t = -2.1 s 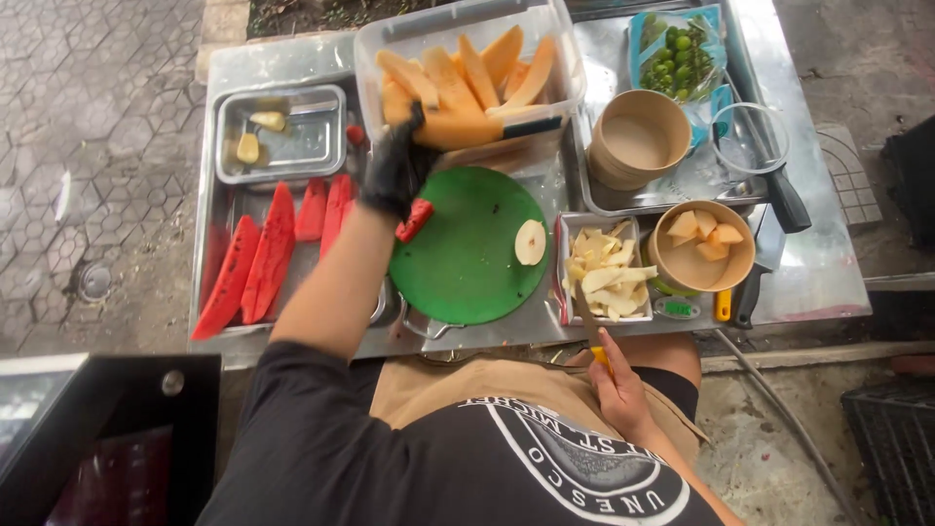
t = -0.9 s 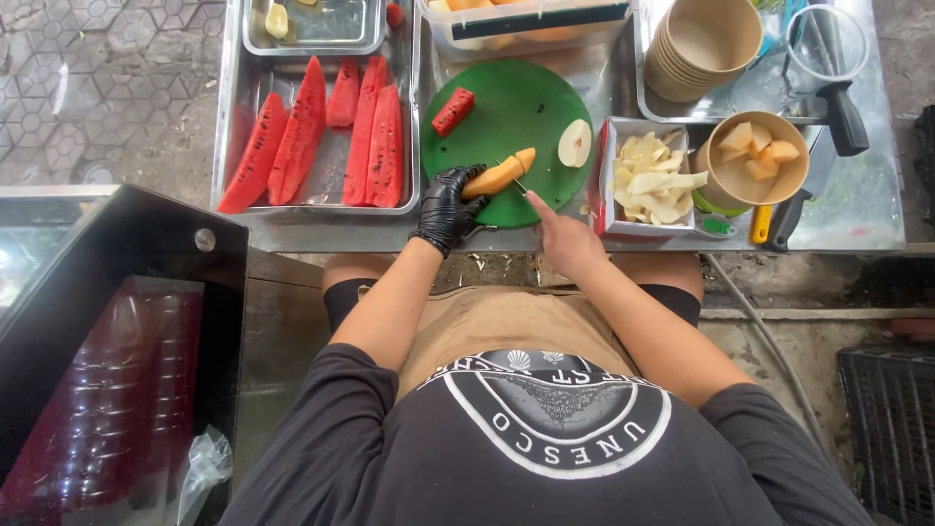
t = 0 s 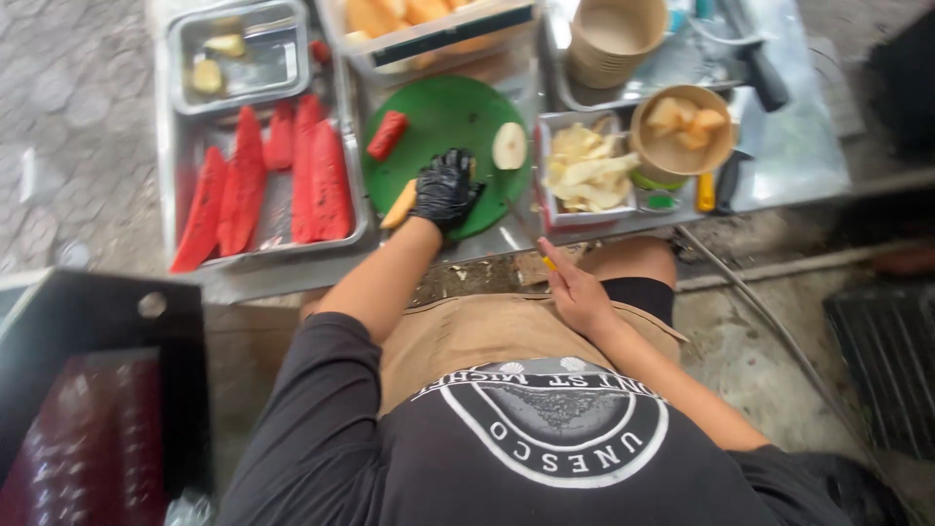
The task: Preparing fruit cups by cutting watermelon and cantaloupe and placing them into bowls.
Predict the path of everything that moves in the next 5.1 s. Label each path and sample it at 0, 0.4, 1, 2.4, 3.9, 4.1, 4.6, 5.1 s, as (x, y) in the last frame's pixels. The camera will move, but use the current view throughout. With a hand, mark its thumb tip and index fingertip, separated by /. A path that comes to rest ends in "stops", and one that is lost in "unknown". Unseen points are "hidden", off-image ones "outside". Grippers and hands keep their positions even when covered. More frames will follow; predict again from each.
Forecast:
yellow-handled knife: (542, 251) (590, 239) (655, 251) (641, 241) (630, 240) (629, 241) (629, 239) (604, 221)
cantaloupe chunks: (477, 137) (476, 120) (686, 125) (672, 102) (681, 117) (677, 122) (680, 119) (696, 113)
left hand: (483, 188)/(467, 146) (486, 135)/(482, 112) (686, 131)/(698, 105) (658, 119)/(682, 88) (663, 140)/(678, 118) (661, 136)/(665, 129) (664, 131)/(675, 116) (562, 98)/(559, 66)
right hand: (550, 275)/(544, 240) (590, 278)/(601, 243) (643, 283)/(666, 253) (633, 273)/(649, 242) (624, 274)/(640, 242) (623, 273)/(640, 241) (623, 271)/(641, 237) (603, 257)/(619, 221)

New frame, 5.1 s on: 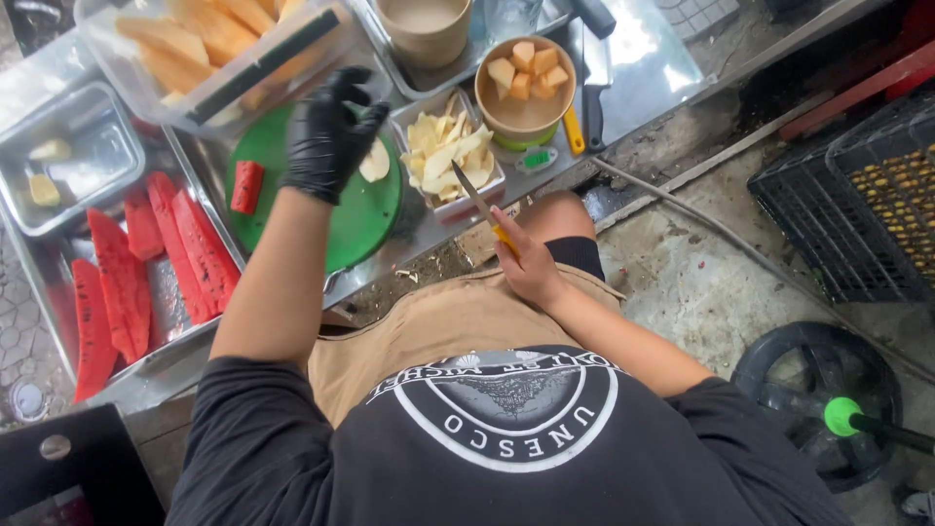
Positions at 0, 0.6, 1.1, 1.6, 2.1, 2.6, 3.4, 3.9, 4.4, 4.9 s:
yellow-handled knife: (485, 212) (475, 220) (477, 221) (446, 225) (349, 218) (357, 236) (444, 228) (545, 197) (584, 193) (571, 187)
cantaloupe slice: (298, 239) (311, 249) (324, 152) stops
small watermelon piece: (247, 187) (247, 187) (247, 187) (287, 198) (299, 251) (303, 244) (313, 236) (450, 121) (513, 89) (514, 84)
left hand: (388, 114)/(372, 84) (331, 223)/(285, 189) (356, 156)/(331, 123) (308, 195)/(306, 173) (347, 258)/(299, 229) (346, 257)/(316, 243) (356, 231)/(320, 204) (469, 137)/(466, 96) (500, 99)/(521, 84) (521, 108)/(526, 88)
right hand: (498, 245)/(497, 207) (486, 249)/(479, 212) (487, 245)/(479, 208) (467, 250)/(452, 213) (394, 244)/(361, 218) (395, 251)/(364, 231) (468, 256)/(450, 222) (543, 237)/(554, 198) (574, 229)/(595, 192) (563, 224)/(578, 187)

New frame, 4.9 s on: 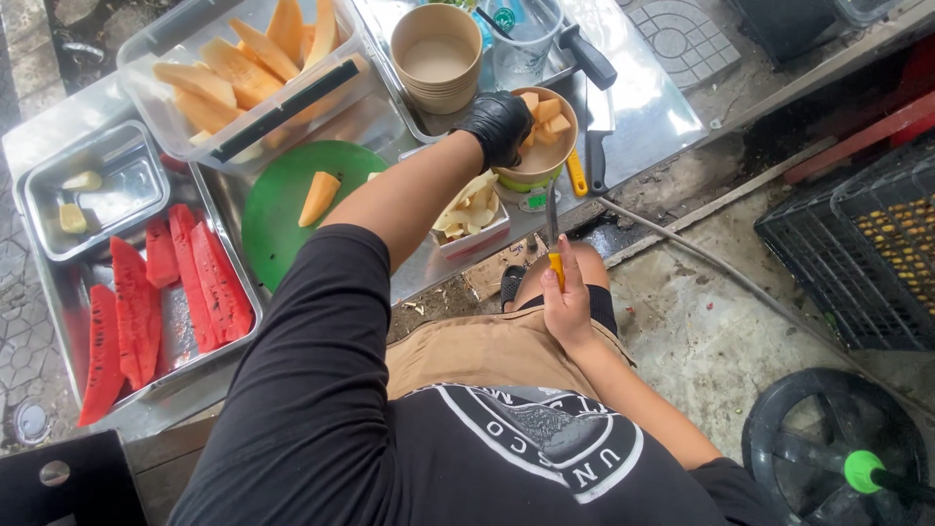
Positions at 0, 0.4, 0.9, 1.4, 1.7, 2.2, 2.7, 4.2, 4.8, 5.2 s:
yellow-handled knife: (554, 238) (532, 234) (502, 230) (453, 246) (459, 239) (451, 246) (385, 244) (378, 279) (389, 268) (478, 259)
short watermelon slice: (161, 253) (161, 253) (161, 253) (198, 250) (205, 226) (193, 234) (367, 253) (365, 256) (361, 261) (366, 241)
left hand: (508, 161)/(513, 143) (507, 130)/(488, 114) (187, 275)/(168, 267) (225, 273)/(206, 277) (216, 231)/(186, 253) (196, 243)/(171, 246) (366, 271)/(345, 256) (360, 287)/(345, 283) (363, 287)/(321, 273) (375, 259)/(347, 232)
right hand: (546, 274)/(561, 239) (531, 274)/(541, 239) (509, 264)/(509, 228) (470, 275)/(459, 242) (476, 271)/(465, 237) (468, 275)/(457, 243) (424, 277)/(397, 245) (416, 298)/(379, 276) (428, 297)/(402, 268) (492, 284)/(479, 248)

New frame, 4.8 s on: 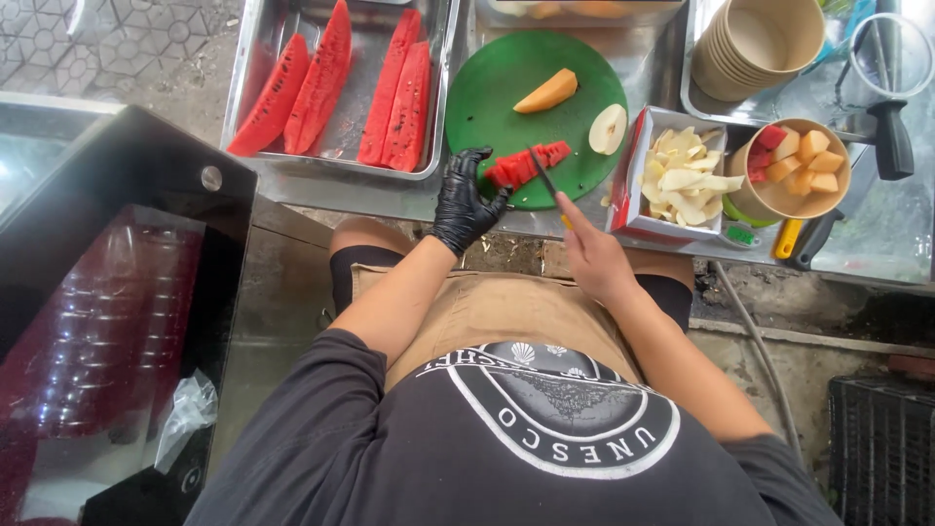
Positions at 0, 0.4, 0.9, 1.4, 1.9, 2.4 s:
yellow-handled knife: (551, 187) (626, 234) (705, 255) (738, 277) (723, 268) (721, 264)
short watermelon slice: (527, 164) (539, 149) (673, 119) (755, 163) (753, 161) (746, 162)
left hand: (508, 187)/(486, 149) (533, 170)/(529, 129) (680, 142)/(702, 99) (744, 173)/(766, 162) (747, 171)/(763, 161) (730, 165)/(764, 151)
right hand: (565, 236)/(561, 195) (622, 264)/(635, 227) (679, 289)/(714, 260) (706, 305)/(747, 284) (697, 295)/(732, 272) (696, 293)/(730, 270)

